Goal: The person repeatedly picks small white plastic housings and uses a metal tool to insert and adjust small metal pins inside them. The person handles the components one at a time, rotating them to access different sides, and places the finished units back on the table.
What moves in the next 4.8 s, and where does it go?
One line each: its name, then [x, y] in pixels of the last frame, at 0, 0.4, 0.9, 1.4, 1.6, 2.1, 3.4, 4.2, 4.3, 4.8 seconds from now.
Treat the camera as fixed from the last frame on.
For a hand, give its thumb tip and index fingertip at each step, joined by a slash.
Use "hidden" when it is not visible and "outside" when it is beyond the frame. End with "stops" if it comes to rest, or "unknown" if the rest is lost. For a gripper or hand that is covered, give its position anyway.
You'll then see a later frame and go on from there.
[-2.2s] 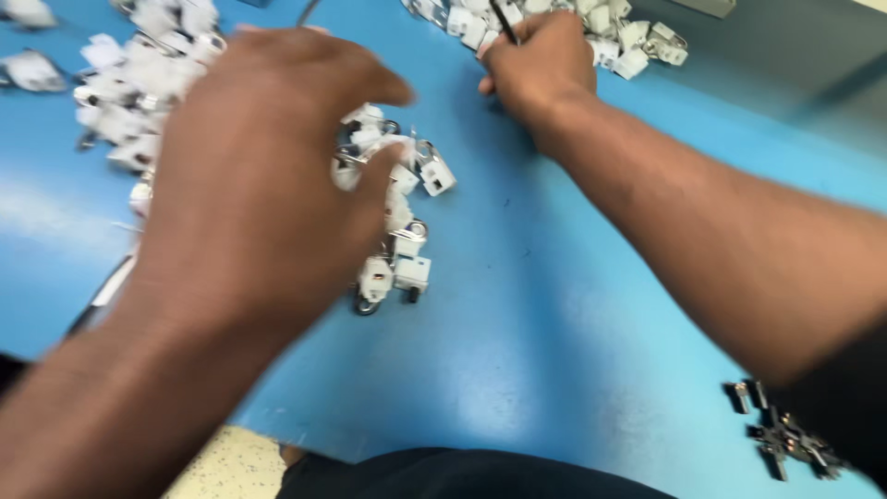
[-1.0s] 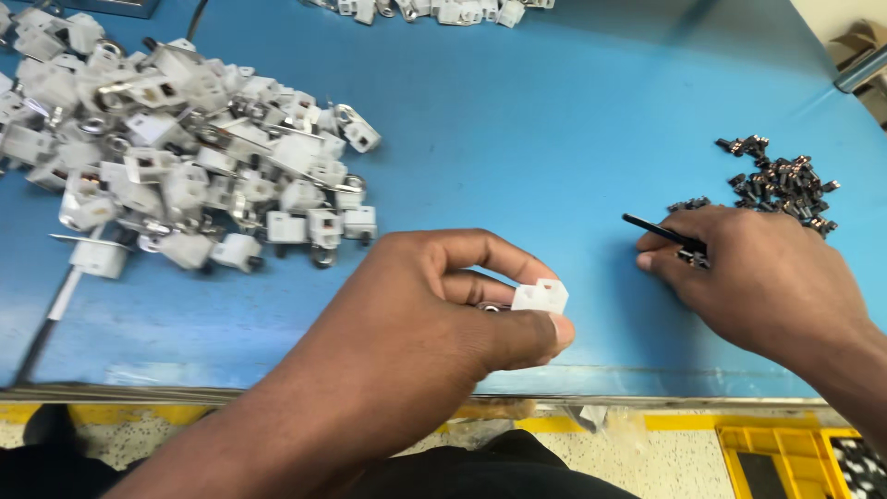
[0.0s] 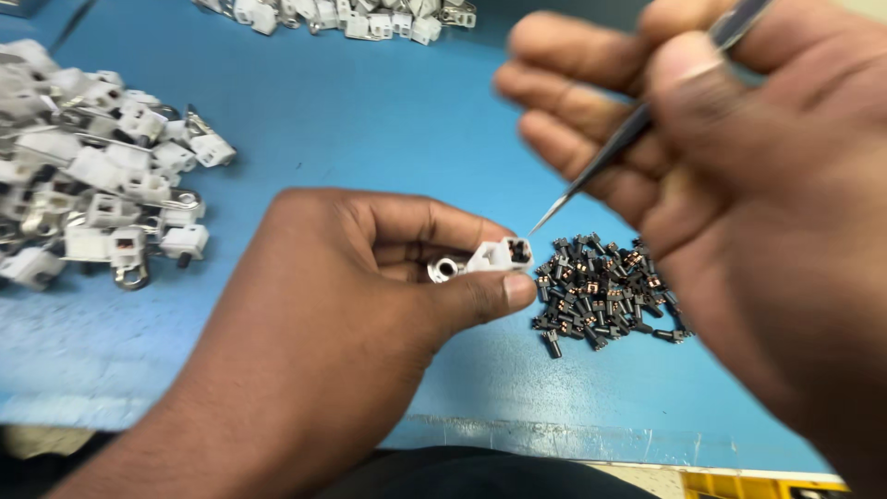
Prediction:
black metal tweezers: [638, 122] [507, 71] [357, 35] [478, 150] [504, 175] [548, 216] [441, 135] outside [286, 8] [364, 9]
white plastic housing with metal lug: [496, 258] [446, 216] [381, 201] hidden hidden hidden hidden hidden hidden hidden
white plastic housing with metal lug: hidden hidden hidden hidden [3, 67] [380, 265] [338, 159] [343, 174] [337, 188] [369, 30]
small black and copper pin: [518, 251] [462, 211] hidden hidden hidden hidden hidden hidden hidden hidden
left hand: [512, 292]/[486, 276] [450, 251]/[423, 228] [364, 235]/[362, 233] [76, 67]/[66, 75] [67, 64]/[60, 44] [400, 268]/[395, 287] [342, 177]/[321, 193] [349, 203]/[336, 202] [341, 201]/[337, 198] [49, 73]/[38, 51]
right hand: [708, 90]/[672, 91] outside [276, 17]/[267, 10] [280, 23]/[294, 39] [276, 25]/[298, 49] [507, 263]/[515, 252] [380, 159]/[396, 131] outside [255, 2]/outside [372, 37]/[379, 4]

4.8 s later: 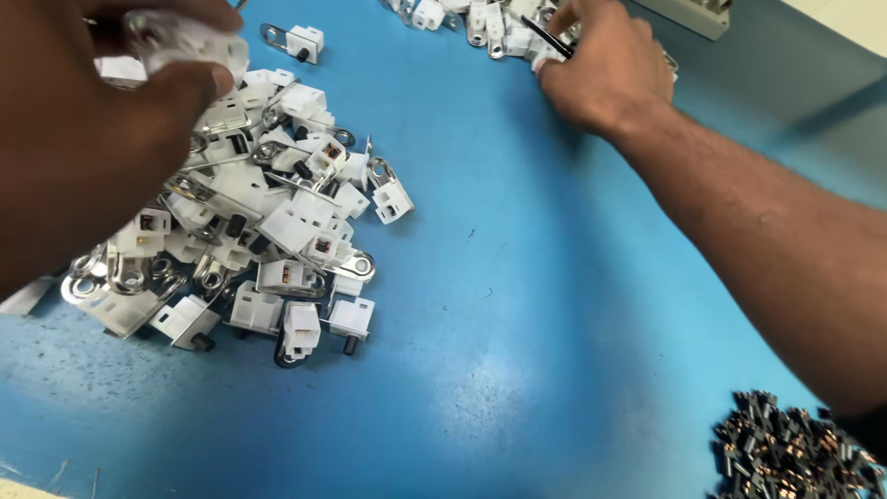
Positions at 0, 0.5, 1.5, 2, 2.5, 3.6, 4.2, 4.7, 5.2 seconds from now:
black metal tweezers: [549, 37] [600, 277] outside [884, 289] outside [536, 30] [871, 319] outside [788, 288]
white plastic housing with metal lug: [191, 49] [502, 319] [682, 400] [627, 360] [632, 350] [435, 24] outside stops
white plastic housing with metal lug: hidden hidden hidden hidden hidden hidden [621, 414] [624, 374] [618, 372]
small black and copper pin: hidden hidden [711, 293] [612, 326] hidden hidden hidden hidden hidden
small black and copper pin: hidden hidden hidden hidden hidden hidden [822, 324] [672, 354] [631, 367]
left hand: [224, 70]/[216, 39] [503, 355]/[474, 310] [679, 415]/[633, 383] [638, 371]/[593, 330] [620, 380]/[578, 351] [411, 129]/[404, 165] [678, 483]/[625, 439] [674, 432]/[630, 401] [653, 435]/[609, 398]
right hand: [548, 71]/[567, 34] [566, 325]/[550, 298] [806, 311]/[767, 293] [783, 280]/[736, 232] [851, 188]/[835, 162] [476, 50]/[488, 48] [834, 338]/[843, 325] [746, 401]/[746, 353] [725, 323]/[693, 317]

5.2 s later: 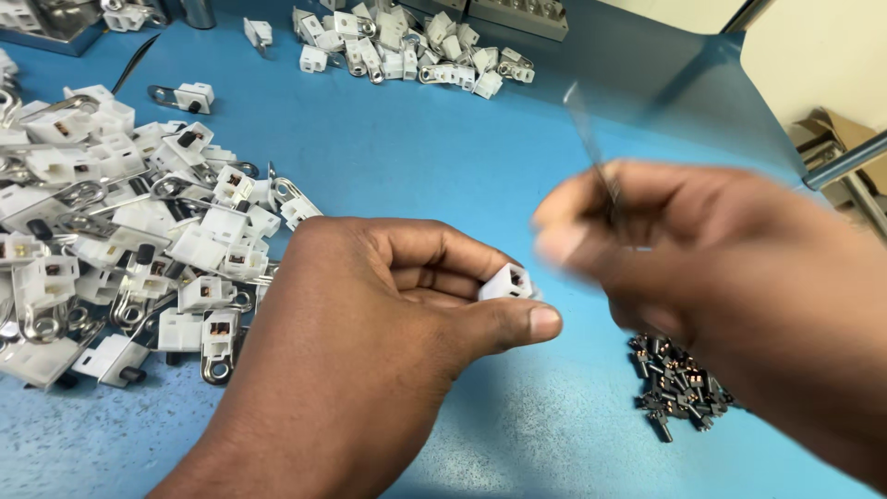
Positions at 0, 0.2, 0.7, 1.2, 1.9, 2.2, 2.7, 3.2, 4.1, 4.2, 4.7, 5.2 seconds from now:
black metal tweezers: [607, 187] [674, 147] [563, 127] [694, 186] [755, 214] [723, 217] [778, 207] [670, 173] [643, 115] [628, 114] [384, 70] [552, 138]
white plastic housing with metal lug: [507, 284] [510, 281] [474, 285] [318, 55] hidden hidden hidden hidden hidden hidden hidden hidden
white plastic housing with metal lug: hidden hidden hidden hidden [503, 339] [544, 329] [508, 301] [511, 262] [486, 280] [481, 275] [435, 341] [301, 65]
small black and copper pin: hidden hidden hidden hidden hidden hidden hidden [599, 210] [508, 274] [502, 270] hidden hidden
left hand: [540, 320]/[510, 310] [551, 319]/[514, 306] [529, 289]/[498, 279] [376, 259]/[356, 228] [530, 324]/[512, 328] [591, 365]/[567, 349] [551, 325]/[520, 331] [550, 282]/[529, 297] [511, 321]/[478, 314] [490, 332]/[454, 320] [437, 357]/[413, 336] [338, 150]/[313, 170]
right hand: [573, 224]/[560, 233] [701, 56]/[670, 56] [511, 87]/[502, 68] [314, 62]/[340, 58] [707, 240]/[723, 237] [717, 244]/[718, 242] [716, 229]/[727, 220] [622, 195]/[598, 189] [657, 75]/[627, 80] [603, 49]/[584, 51] [363, 99]/[381, 118] [313, 82]/[313, 53]

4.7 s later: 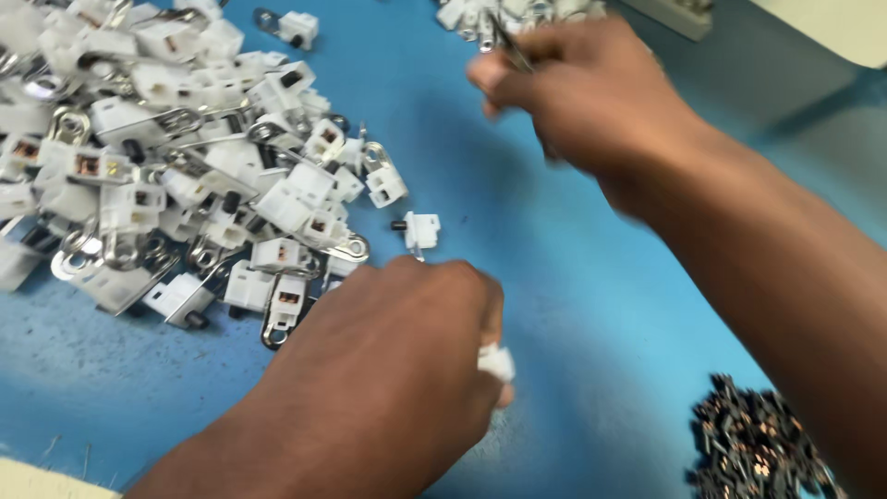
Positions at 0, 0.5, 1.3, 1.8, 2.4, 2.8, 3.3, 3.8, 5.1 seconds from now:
black metal tweezers: [510, 44] [672, 161] [840, 282] [799, 274] [759, 356] outside [706, 191] [574, 55] [593, 207]
white plastic housing with metal lug: [495, 363] [416, 17] hidden hidden hidden hidden hidden hidden hidden
white plastic housing with metal lug: hidden hidden [607, 359] [628, 345] [595, 312] [612, 329] [540, 317] [511, 196] hidden
small black and copper pin: hidden hidden [771, 283] [747, 288] [698, 300] [617, 320] hidden hidden hidden
left hand: [495, 382]/[472, 350] [450, 137]/[410, 146] [630, 412]/[594, 355] [678, 389]/[637, 366] [640, 340]/[608, 332] [659, 376]/[610, 349] [574, 346]/[551, 343] [517, 215]/[524, 206] [537, 262]/[510, 255]
right hand: [479, 74]/[488, 97] [424, 39]/[431, 5] [783, 305]/[796, 295] [752, 289]/[758, 278] [671, 351]/[680, 323] outside [669, 206]/[642, 184] outside [552, 275]/[533, 242]

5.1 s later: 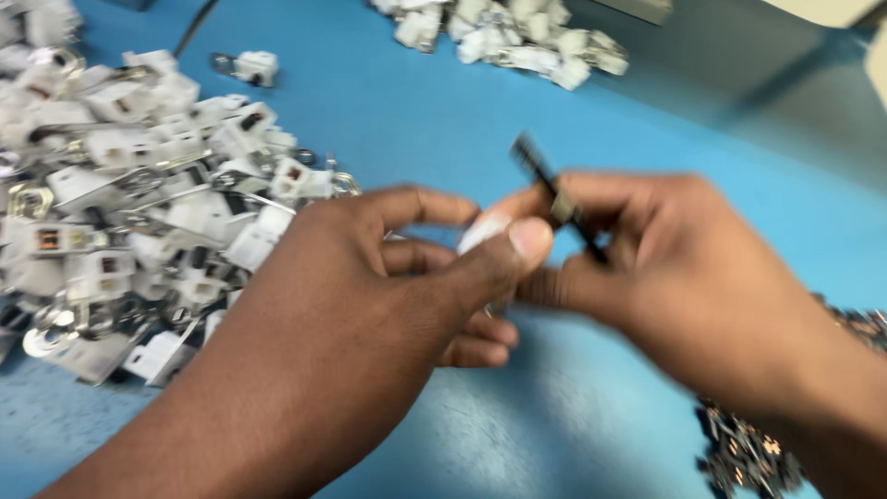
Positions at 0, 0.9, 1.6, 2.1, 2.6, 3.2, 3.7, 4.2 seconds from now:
black metal tweezers: [561, 205] [886, 215] [847, 238] outside [702, 120] [646, 98] [602, 17] [695, 266]
white plastic housing with metal lug: [482, 233] [611, 348] [593, 342] [547, 340] [520, 231] [511, 220] [570, 69] hidden
white plastic housing with metal lug: hidden hidden hidden hidden hidden hidden [411, 297] [569, 307]
small black and copper pin: hidden [688, 264] [598, 333] hidden hidden hidden hidden hidden
left hand: [509, 269]/[487, 262] [713, 415]/[590, 389] [667, 389]/[584, 354] [595, 390]/[580, 329] [566, 274]/[514, 275] [560, 249]/[519, 247] [415, 332]/[391, 314] [596, 246]/[579, 300]
right hand: [529, 278]/[509, 246] [750, 236]/[691, 253] outside/[836, 177] [775, 329]/[761, 287] [597, 26]/[553, 20] [634, 59]/[590, 73] [574, 55]/[604, 43] [644, 316]/[640, 264]

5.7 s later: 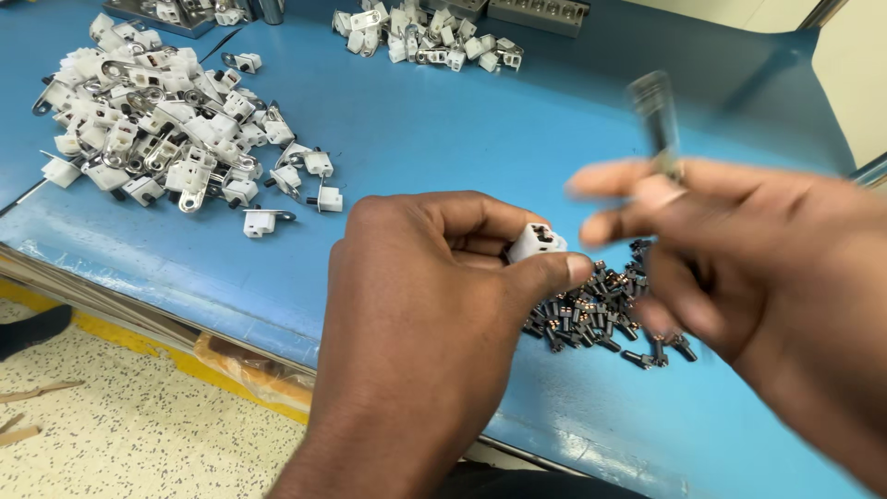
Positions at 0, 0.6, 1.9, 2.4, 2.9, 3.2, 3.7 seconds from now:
black metal tweezers: [665, 152] [601, 94] [609, 216] [706, 193] [724, 221] [711, 240] [503, 93]
white plastic housing with metal lug: [536, 243] [514, 252] hidden hidden hidden hidden hidden
white plastic housing with metal lug: hidden hidden [371, 202] [358, 214] [371, 220] [380, 221] [369, 158]
left hand: [571, 263]/[543, 256] [536, 278]/[515, 284] [374, 201]/[366, 225] [344, 228]/[362, 241] [356, 239]/[372, 244] [369, 234]/[381, 237] [350, 170]/[371, 187]
right hand: [662, 155]/[608, 151] [519, 111]/[514, 100] [558, 262]/[568, 255] [666, 234]/[671, 241] [668, 262]/[680, 249] [674, 267]/[690, 267] [433, 123]/[450, 127]

